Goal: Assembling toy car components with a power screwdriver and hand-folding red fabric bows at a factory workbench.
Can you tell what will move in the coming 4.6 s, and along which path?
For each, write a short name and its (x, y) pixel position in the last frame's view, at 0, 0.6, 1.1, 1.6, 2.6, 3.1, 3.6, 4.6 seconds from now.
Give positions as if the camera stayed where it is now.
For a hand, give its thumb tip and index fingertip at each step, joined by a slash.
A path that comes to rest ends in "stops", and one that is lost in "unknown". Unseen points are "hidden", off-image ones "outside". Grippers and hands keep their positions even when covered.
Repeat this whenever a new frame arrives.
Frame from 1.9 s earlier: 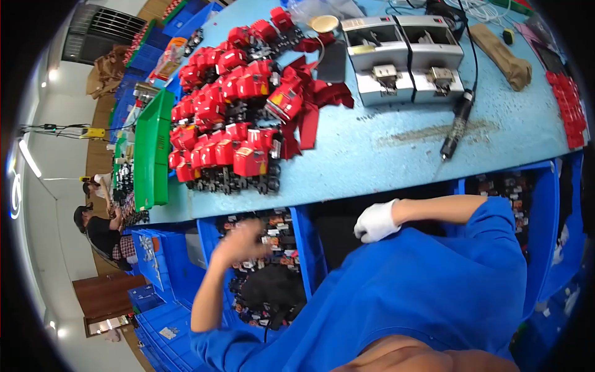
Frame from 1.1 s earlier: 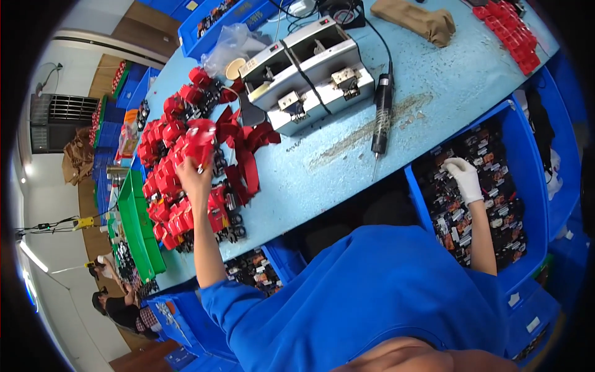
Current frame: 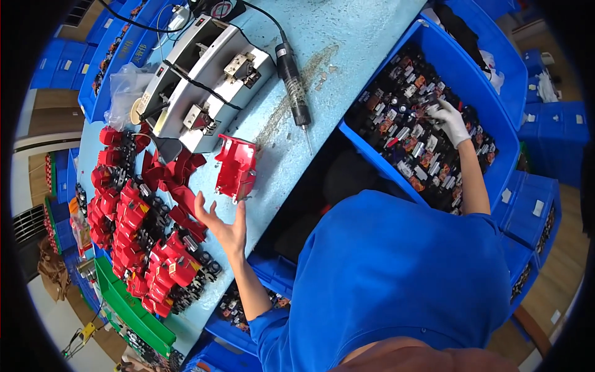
black toy truck chassis with wiring: (423, 107) (387, 99) (330, 173) (324, 180) (313, 174) (327, 169) (312, 191) (275, 185)
left hand: (241, 202)/(200, 195) (294, 149)/(281, 124) (305, 164)/(305, 133) (285, 160)/(288, 149) (304, 192)/(301, 170) (312, 202)/(307, 185) (300, 200)/(294, 195) (195, 186)/(191, 181)
right hand: (435, 113)/(433, 101) (457, 103)/(399, 60) (413, 135)/(333, 105) (415, 144)/(319, 119) (406, 122)/(334, 106) (406, 127)/(346, 103) (390, 118)/(324, 123) (289, 218)/(275, 183)

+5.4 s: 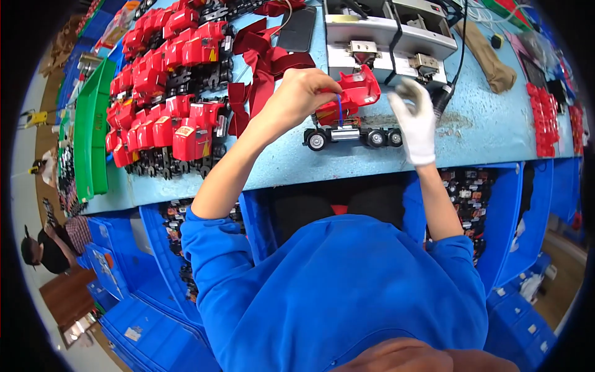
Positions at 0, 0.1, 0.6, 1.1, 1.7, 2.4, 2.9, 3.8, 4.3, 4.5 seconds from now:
red toy truck cab shell: (351, 95) (351, 95) (360, 111) (362, 115) (366, 112) (364, 112) (361, 106) (359, 104) stops
black electric screwdriver: (442, 102) (442, 102) (442, 102) (442, 102) (442, 123) (501, 72) (394, 14) (412, 106) (394, 106) (376, 109)
left hand: (332, 94)/(336, 88) (338, 92)/(340, 84) (339, 116)/(341, 109) (337, 121)/(343, 119) (336, 121)/(339, 118) (334, 121)/(339, 115) (334, 118)/(338, 114) (339, 115)/(344, 109) stops
right hand: (389, 98)/(402, 83) (367, 83)/(383, 69) (384, 115)/(382, 81) (384, 119)/(380, 86) (435, 111)/(453, 104) (562, 98)/(517, 43) (474, 30)/outside (481, 143)/(403, 98) (456, 133)/(388, 102) (410, 123)/(379, 106)

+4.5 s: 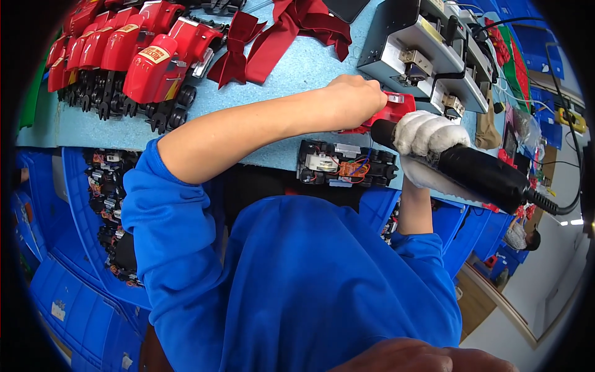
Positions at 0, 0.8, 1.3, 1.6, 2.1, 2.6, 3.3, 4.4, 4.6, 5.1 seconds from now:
red toy truck cab shell: (386, 110) (382, 117) (369, 109) (382, 124) (382, 145) (377, 149) (365, 143) (313, 100) (309, 100) (319, 103)
black toy truck chassis with wiring: (347, 165) (347, 165) (347, 165) (347, 165) (347, 165) (347, 165) (347, 165) (347, 165) (347, 165) (335, 167)
black electric screwdriver: (453, 162) (478, 185) (502, 80) (498, 123) (490, 194) (485, 198) (465, 214) (464, 148) (459, 155) (459, 155)
left hand: (357, 110)/(364, 105) (351, 121)/(357, 108) (336, 130)/(335, 90) (345, 136)/(351, 100) (348, 156)/(359, 117) (347, 161)/(362, 123) (344, 160)/(357, 124) (286, 126)/(282, 97) (276, 124)/(282, 94) (280, 124)/(292, 90)
right hand: (468, 189)/(439, 148) (494, 212)/(474, 177) (535, 128)/(488, 72) (515, 179)/(496, 98) (506, 250)/(494, 190) (496, 245)/(481, 187) (430, 192)/(442, 182) (454, 149)/(460, 153) (420, 158)/(437, 146) (350, 172)/(354, 152)

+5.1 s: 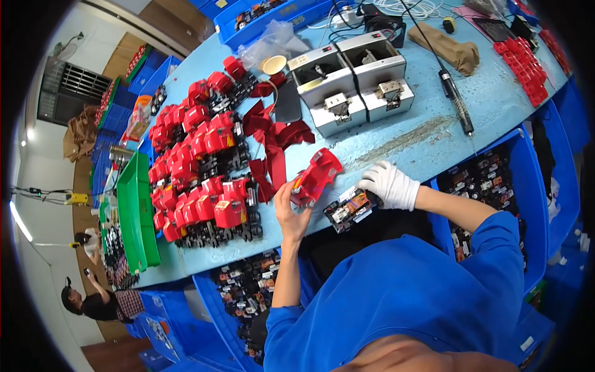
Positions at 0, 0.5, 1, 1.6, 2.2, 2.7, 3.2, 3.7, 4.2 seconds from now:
red toy truck cab shell: (315, 178) (289, 162) (326, 165) (328, 211) (232, 256) (206, 152) (177, 134) (185, 138) (178, 126)
black toy truck chassis with wiring: (358, 205) (355, 155) (368, 146) (353, 235) (259, 256) (232, 158) (189, 139) (191, 146) (187, 137)
left hand: (307, 203)/(292, 183) (309, 188)/(310, 178) (353, 210)/(365, 200) (296, 213)/(323, 195) (207, 264)/(222, 238) (183, 156)/(209, 140) (153, 151)/(160, 142) (168, 143)/(169, 142) (161, 131)/(155, 136)
right hand: (375, 200)/(360, 186) (368, 156)/(350, 163) (360, 154)/(341, 165) (344, 207)/(336, 230) (357, 183)/(352, 191) (354, 185)/(358, 201) (431, 196)/(431, 198) (475, 192)/(472, 200) (491, 165)/(487, 173)

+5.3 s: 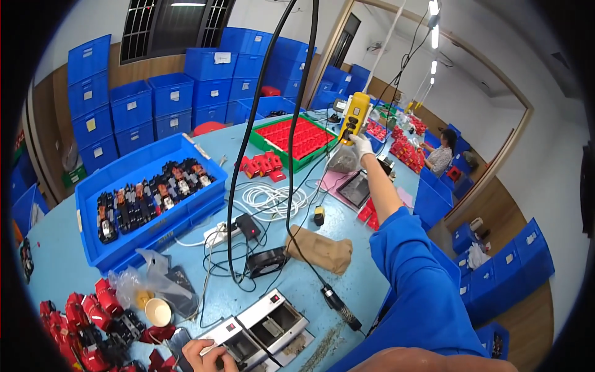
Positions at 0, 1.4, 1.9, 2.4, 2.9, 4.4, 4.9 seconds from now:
yellow power strip: (354, 117) (353, 116) (360, 124) (358, 125) (365, 125) (350, 115) (356, 118)
black power adapter: hidden hidden (369, 133) (364, 136) (368, 137) (370, 181) (366, 289)
left hand: (223, 351)/(222, 348) (361, 139)/(339, 99) (367, 139)/(348, 101) (363, 140)/(345, 101) (367, 144)/(353, 103) (352, 133)/(340, 93) (350, 143)/(340, 106)
right hand: (350, 134)/(351, 134) (331, 159)/(333, 161) (364, 139)/(365, 132) (369, 133)/(356, 136) (369, 131)/(360, 128) (376, 172)/(370, 176) (373, 283)/(362, 287)

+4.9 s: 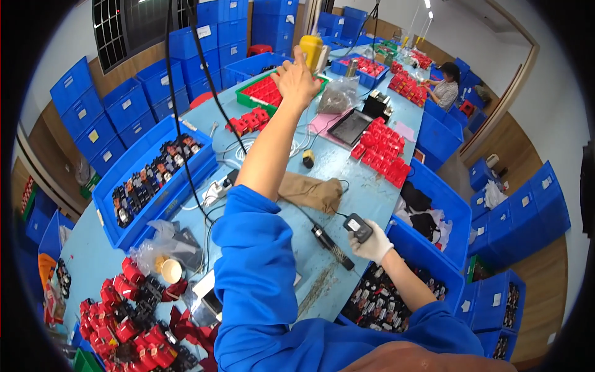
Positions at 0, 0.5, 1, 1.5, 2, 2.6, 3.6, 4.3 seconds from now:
yellow power strip: (309, 58) hidden hidden hidden hidden hidden (305, 97) (305, 97)
black power adapter: (358, 227) (358, 255) (338, 257) (341, 255) (343, 253) (343, 249) (370, 224) (371, 185)
left hand: (316, 81)/(296, 49) (285, 286)/(284, 267) (289, 353)/(286, 348) (282, 349)/(278, 346) (283, 349)/(279, 346) (278, 347)/(274, 345) (330, 305)/(329, 302) (329, 304)/(328, 302)
right hand: (365, 221)/(353, 225) (365, 251)/(352, 252) (347, 254)/(336, 251) (351, 251)/(337, 252) (353, 249)/(337, 249) (352, 246)/(338, 246) (376, 222)/(365, 219) (384, 189)/(364, 172)

